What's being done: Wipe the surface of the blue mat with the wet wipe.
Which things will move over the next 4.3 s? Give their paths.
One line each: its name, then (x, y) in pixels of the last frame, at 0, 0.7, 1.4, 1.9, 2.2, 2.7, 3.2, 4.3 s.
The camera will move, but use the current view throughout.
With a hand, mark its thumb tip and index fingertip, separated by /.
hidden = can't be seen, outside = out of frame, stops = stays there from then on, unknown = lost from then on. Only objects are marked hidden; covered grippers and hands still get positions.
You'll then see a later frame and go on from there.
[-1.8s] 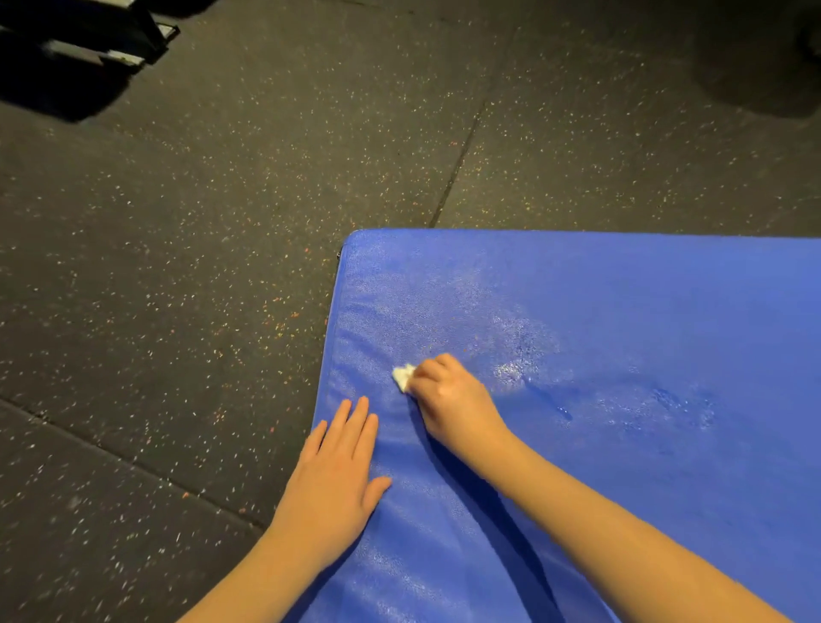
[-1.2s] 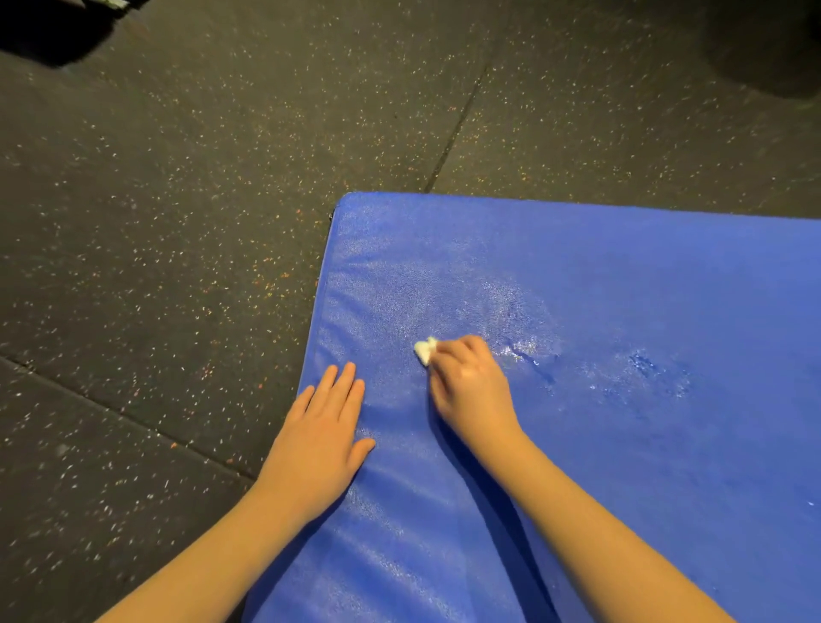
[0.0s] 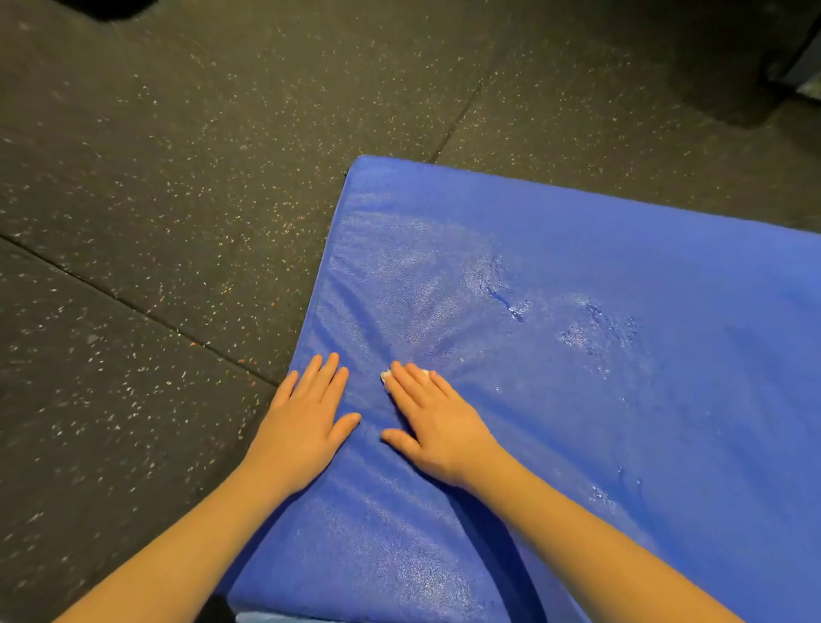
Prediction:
white wet wipe: (400, 378) (433, 399) (407, 391) (399, 373) (427, 426) (417, 470) (449, 557) (510, 601)
left hand: (358, 414)/(344, 362) (348, 427)/(330, 397) (346, 427)/(331, 382) (335, 440)/(325, 374) (344, 431)/(326, 377) (352, 445)/(335, 392) (366, 447)/(344, 392) (377, 461)/(356, 406)
right hand: (383, 429)/(386, 368) (405, 446)/(412, 385) (395, 443)/(398, 378) (374, 416)/(392, 362) (423, 484)/(419, 409) (408, 537)/(407, 449) outside/(436, 524) outside/(500, 557)

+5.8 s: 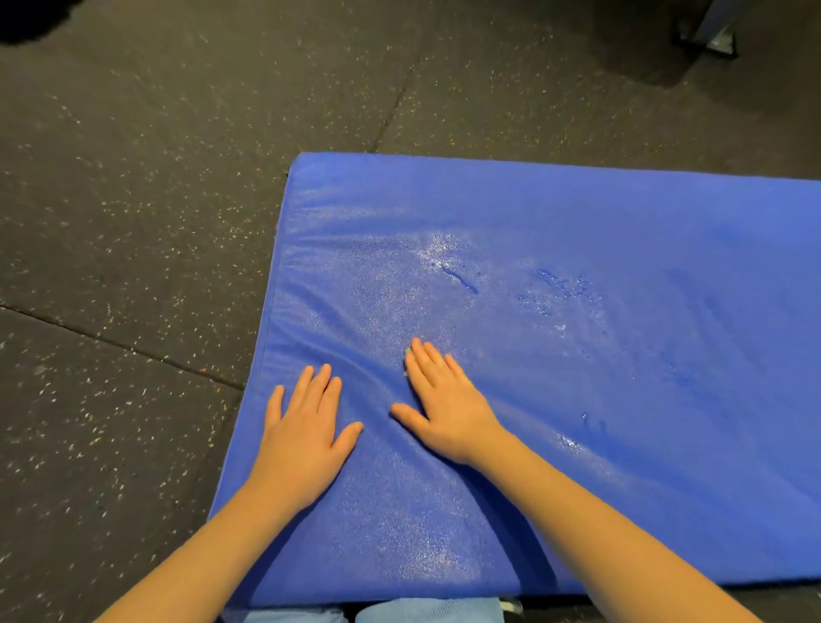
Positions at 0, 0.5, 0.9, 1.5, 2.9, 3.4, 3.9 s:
white wet wipe: (410, 358) (433, 309) (446, 289) (455, 331) hidden (452, 185) hidden
left hand: (357, 421)/(338, 364) (358, 409)/(339, 383) (361, 375)/(342, 342) (358, 373)/(346, 323) (388, 282)/(370, 269) (390, 269)/(374, 246) (396, 263)/(376, 238)
right hand: (392, 404)/(408, 348) (419, 329)/(434, 291) (432, 299)/(451, 267) (446, 350)/(458, 307) (420, 221)/(434, 187) (444, 184)/(454, 160) (430, 176)/(454, 151)

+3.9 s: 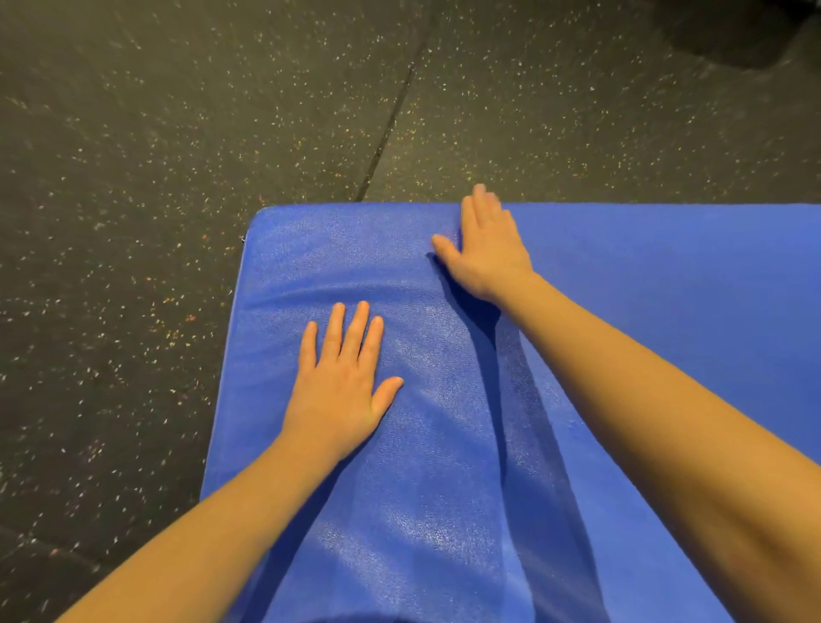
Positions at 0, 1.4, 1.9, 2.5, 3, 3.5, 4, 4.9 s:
white wet wipe: hidden (547, 225) (553, 210) (549, 270) (555, 298) (574, 301) (542, 303) (594, 374)
left hand: (394, 376)/(367, 329) (392, 377)/(362, 335) (393, 376)/(363, 330) (394, 376)/(363, 332) (400, 389)/(366, 348) (421, 408)/(383, 361) (420, 413)/(384, 365) (456, 500)/(419, 447)
right hand: (438, 239)/(470, 196) (505, 255)/(540, 217) (523, 238)/(547, 203) (528, 309)/(534, 269) (531, 351)/(540, 297) (546, 342)/(566, 290) (504, 352)/(532, 300) (575, 428)/(586, 363)

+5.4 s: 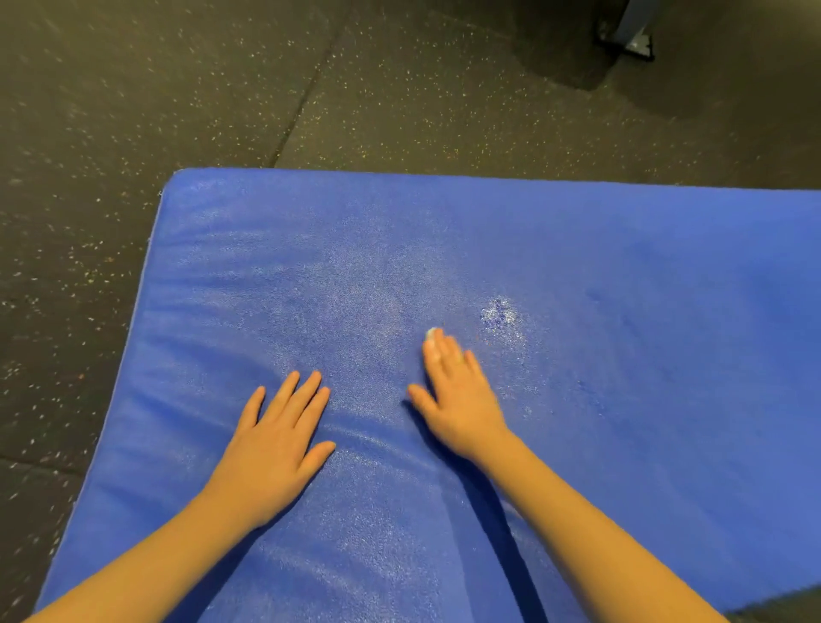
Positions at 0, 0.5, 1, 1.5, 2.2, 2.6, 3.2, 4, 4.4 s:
white wet wipe: (432, 337) (425, 409) (428, 408) (417, 552) (459, 604) (473, 575) (300, 581) outside outside
blue gym mat: (520, 385) (520, 385) (520, 385) (520, 385) (520, 385) (519, 378) (440, 368) (408, 381) (408, 381)
left hand: (332, 430)/(311, 405) (318, 499)/(313, 421) (323, 531)/(307, 446) (316, 505)/(303, 447) (356, 545)/(329, 468) outside/(365, 529) outside/(161, 558) (139, 595)/(134, 532) (152, 580)/(139, 516)
right hand: (407, 385)/(425, 334) (415, 461)/(418, 393) (407, 457)/(419, 399) outside/(402, 528) outside/(444, 599) outside/(465, 575) outside/(289, 586) outside outside

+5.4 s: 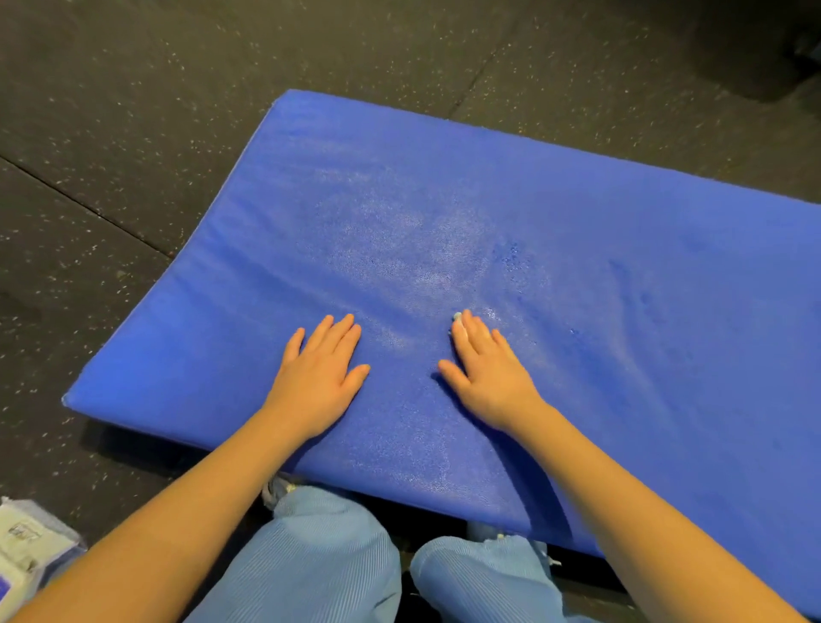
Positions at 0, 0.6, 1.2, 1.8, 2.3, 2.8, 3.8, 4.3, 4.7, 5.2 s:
white wet wipe: (457, 320) (432, 329) (457, 269) (502, 224) (502, 189) (494, 147) (540, 155) (532, 182) (512, 220) (532, 223)
left hand: (366, 361)/(354, 323) (369, 377)/(355, 359) (377, 363)/(361, 346) (400, 324)/(387, 308) (435, 272)/(420, 240) (435, 278)/(425, 212) (435, 279)/(423, 216) (435, 331)/(418, 266) (432, 334)/(417, 273) (451, 317)/(422, 280)
right hand: (432, 360)/(454, 315) (433, 379)/(430, 326) (441, 310)/(453, 269) (484, 253)/(501, 223) (480, 222)/(499, 190) (481, 176)/(497, 145) (517, 181)/(539, 154) (504, 220)/(530, 186) (494, 263)/(508, 223) (516, 257)/(529, 229)

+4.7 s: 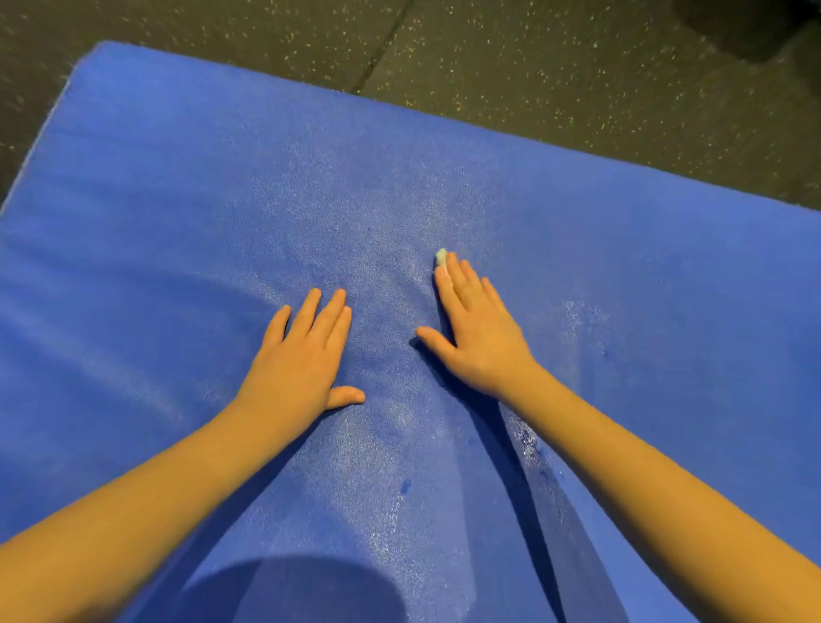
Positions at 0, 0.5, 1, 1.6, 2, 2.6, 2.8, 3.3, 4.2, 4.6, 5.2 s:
white wet wipe: (443, 261) (470, 261) (450, 296) (412, 389) (378, 373) (375, 523) (419, 468) (328, 616) outside outside (496, 528)
left hand: (344, 421)/(323, 331) (364, 407)/(330, 340) (362, 457)/(336, 355) (335, 518)/(321, 418) (304, 517)/(279, 439) (297, 538)/(274, 462) (300, 551)/(274, 471) outside/(275, 484) outside/(271, 485) outside/(271, 485) (283, 616)/(268, 488)
right hand: (419, 327)/(439, 260) (450, 314)/(468, 263) (413, 357)/(443, 298) (415, 459)/(409, 381) (370, 430)/(376, 364) outside/(374, 504) (411, 561)/(412, 447) outside/(334, 598) outside outside (478, 600)/(484, 498)

